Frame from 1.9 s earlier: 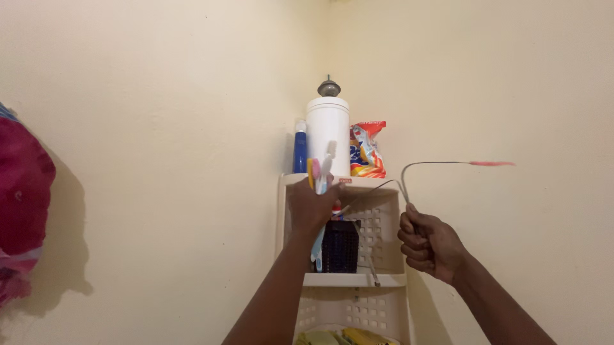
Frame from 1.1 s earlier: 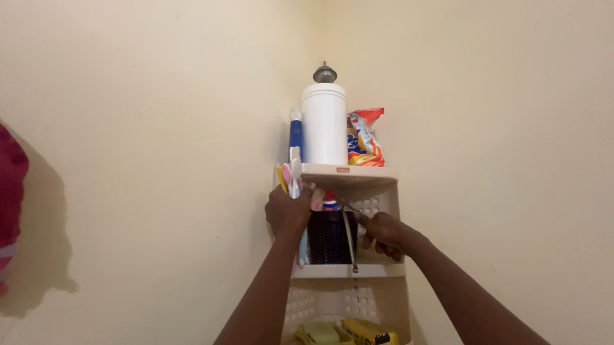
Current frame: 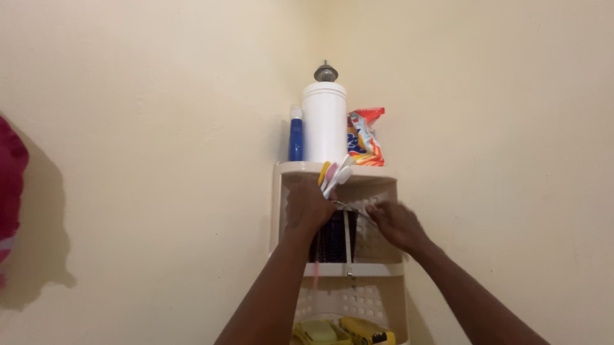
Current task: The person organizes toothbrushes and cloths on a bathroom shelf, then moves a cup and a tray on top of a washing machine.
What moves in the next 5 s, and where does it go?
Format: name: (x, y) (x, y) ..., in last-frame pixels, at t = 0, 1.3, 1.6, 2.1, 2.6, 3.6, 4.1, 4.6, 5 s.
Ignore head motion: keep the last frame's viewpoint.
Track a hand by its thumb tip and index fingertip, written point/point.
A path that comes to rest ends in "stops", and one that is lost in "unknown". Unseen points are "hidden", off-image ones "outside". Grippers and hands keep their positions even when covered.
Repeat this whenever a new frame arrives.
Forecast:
metal tongue cleaners: (349, 211) (367, 188) (368, 228) (341, 251) (336, 247) stops
light blue toothbrush with white head: (331, 186) (310, 172) (309, 194) (310, 214) (304, 223) (348, 178) (362, 170) (337, 184) (346, 189)
pale pink toothbrush with white head: (331, 188) (313, 168) (313, 169) (306, 179) (296, 178) (295, 175) (306, 167) stops
blue and white toothbrush with pink bristles: (325, 187) (306, 174) (307, 184) (304, 198) (298, 205) (297, 205) (301, 192) stops
yellow toothbrush with green bristles: (322, 177) (300, 164) (299, 166) (293, 174) (283, 180) (286, 171) (296, 163) (292, 165) (296, 167)
left hand: (333, 196)/(322, 194) (325, 174)/(299, 180) (326, 176)/(302, 182) (325, 178)/(295, 183) (317, 183)/(303, 187) (301, 180)/(288, 181) (310, 175)/(297, 171) (305, 171)/(299, 168) (308, 175)/(301, 172)
right hand: (365, 204)/(375, 219) (393, 178)/(395, 174) (371, 214)/(378, 221) (316, 209)/(316, 203) (303, 220)/(304, 218) (330, 193)/(341, 198) (359, 177)/(359, 178) (328, 196)/(333, 191) (338, 185)/(337, 196)

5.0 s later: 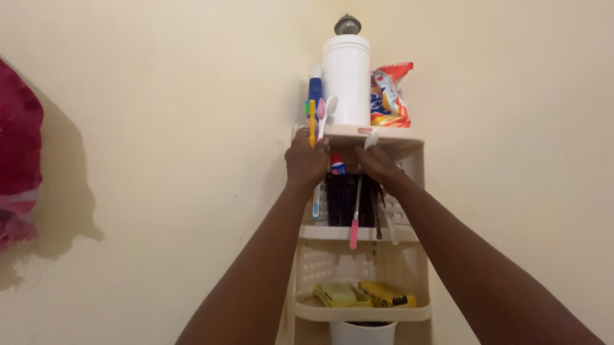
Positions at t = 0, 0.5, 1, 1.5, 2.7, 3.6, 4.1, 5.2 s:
pale pink toothbrush with white head: (323, 132) (322, 130) (324, 136) (331, 137) (393, 124) (391, 139) (365, 161) hidden
blue and white toothbrush with pink bristles: (319, 158) (319, 159) (320, 166) (324, 166) (322, 136) (314, 141) (315, 143) (346, 145)
yellow toothbrush with green bristles: (313, 132) (311, 132) (312, 141) (318, 141) (318, 128) (311, 132) (311, 131) (338, 141)
left hand: (325, 140)/(318, 138) (325, 139)/(318, 135) (325, 146)/(318, 144) (331, 145)/(316, 139) (321, 142)/(320, 126) (314, 142)/(313, 129) (317, 142)/(315, 130) (347, 130)/(340, 122)
right hand: (358, 152)/(357, 164) (345, 161)/(354, 156) (361, 150)/(364, 151) (368, 153)/(370, 152) (383, 134)/(388, 132) (377, 160)/(381, 160) (365, 158)/(367, 155) (346, 139)/(349, 145)

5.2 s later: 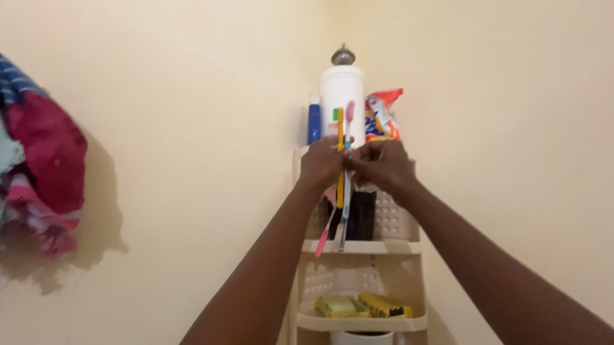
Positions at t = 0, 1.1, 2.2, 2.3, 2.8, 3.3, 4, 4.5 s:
blue and white toothbrush with pink bristles: (347, 161) (376, 167) hidden hidden hidden hidden (377, 171) (377, 171)
yellow toothbrush with green bristles: (341, 158) (325, 142) (352, 140) (355, 145) (381, 144) (364, 147) (359, 163) (364, 168)
pink comb: (333, 163) (321, 135) (341, 154) (343, 158) (356, 150) (329, 140) (327, 166) (334, 162)
left hand: (348, 148)/(342, 141) (330, 144)/(331, 140) (353, 138)/(353, 136) (360, 141)/(362, 141) (357, 147)/(359, 149) (333, 133)/(330, 130) (331, 153)/(328, 157) (336, 148)/(335, 148)
right hand: (348, 156)/(351, 162) (368, 168)/(376, 182) (360, 160)/(354, 160) (359, 162)/(356, 166) (372, 157)/(378, 166) (361, 158)/(365, 171) (349, 173)/(363, 181) (357, 166)/(360, 180)

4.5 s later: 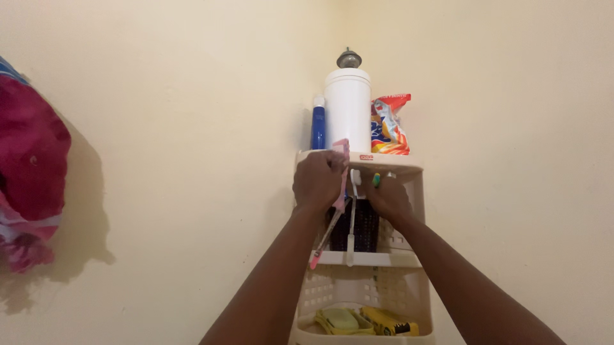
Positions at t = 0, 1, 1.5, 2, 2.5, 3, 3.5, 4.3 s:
yellow toothbrush with green bristles: (376, 184) (346, 193) stops
pink comb: (342, 175) (385, 166) (368, 164) (362, 184) hidden hidden hidden hidden
left hand: (345, 160)/(343, 160) (348, 143)/(346, 165) (321, 176)/(317, 195) (322, 250)/(326, 245) (331, 226)/(330, 203) (334, 238)/(337, 208) (344, 203)/(328, 187) (361, 244)/(360, 222)
right hand: (364, 178)/(367, 193) (382, 169)/(384, 182) (366, 171)/(370, 176) (359, 185)/(369, 193) (357, 184)/(364, 187) (370, 207)/(369, 225) (358, 213)/(372, 239) (362, 237)/(372, 245)

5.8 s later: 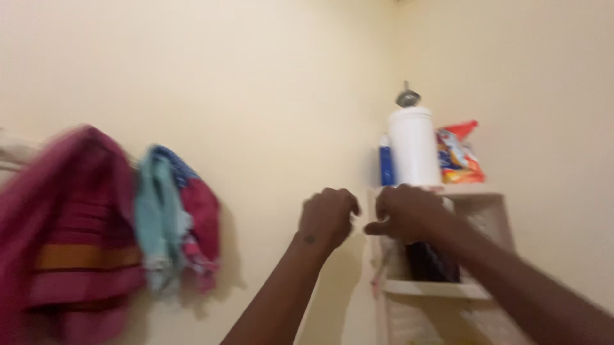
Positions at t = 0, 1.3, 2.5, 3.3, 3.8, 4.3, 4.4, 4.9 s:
teal, blue and magenta cloth: (178, 220) (199, 235) (450, 305) (453, 290) (541, 295) (490, 224) (497, 234) (468, 201)
left hand: (355, 225)/(359, 220) (217, 170)/(223, 160) (361, 258)/(361, 251) (389, 312)/(383, 313) (415, 335)/(402, 313) (452, 284)/(446, 284) (452, 294)/(444, 284) (427, 215)/(416, 214)
right hand: (371, 233)/(387, 217) (174, 227)/(189, 208) (464, 291)/(458, 268) (450, 321)/(429, 301) (529, 258)/(523, 257) (497, 214)/(493, 193) (499, 227)/(495, 212) (445, 217)/(435, 210)

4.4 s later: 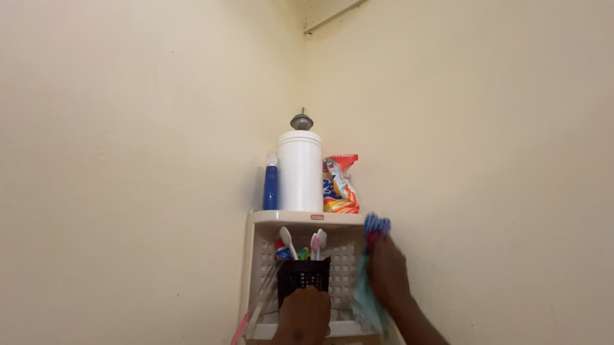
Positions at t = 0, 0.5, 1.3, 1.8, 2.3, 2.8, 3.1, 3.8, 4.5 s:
teal, blue and magenta cloth: (371, 259) (349, 225) (333, 247) (324, 252) (370, 255) (374, 339) (362, 248) (372, 309) (385, 275)
left hand: (323, 330)/(317, 318) (307, 236)/(296, 234) (304, 247)/(292, 239) (286, 230)/(286, 224) (286, 221)/(285, 217) (289, 221)/(285, 219) (286, 222)/(285, 219) (284, 223)/(284, 222) (285, 270)/(278, 218)
right hand: (375, 252)/(373, 236) (326, 239)/(316, 230) (323, 239)/(324, 224) (321, 241)/(322, 225) (371, 236)/(367, 228) (384, 336)/(387, 320) (367, 240)/(370, 226) (382, 328)/(380, 321) (395, 279)/(402, 269)

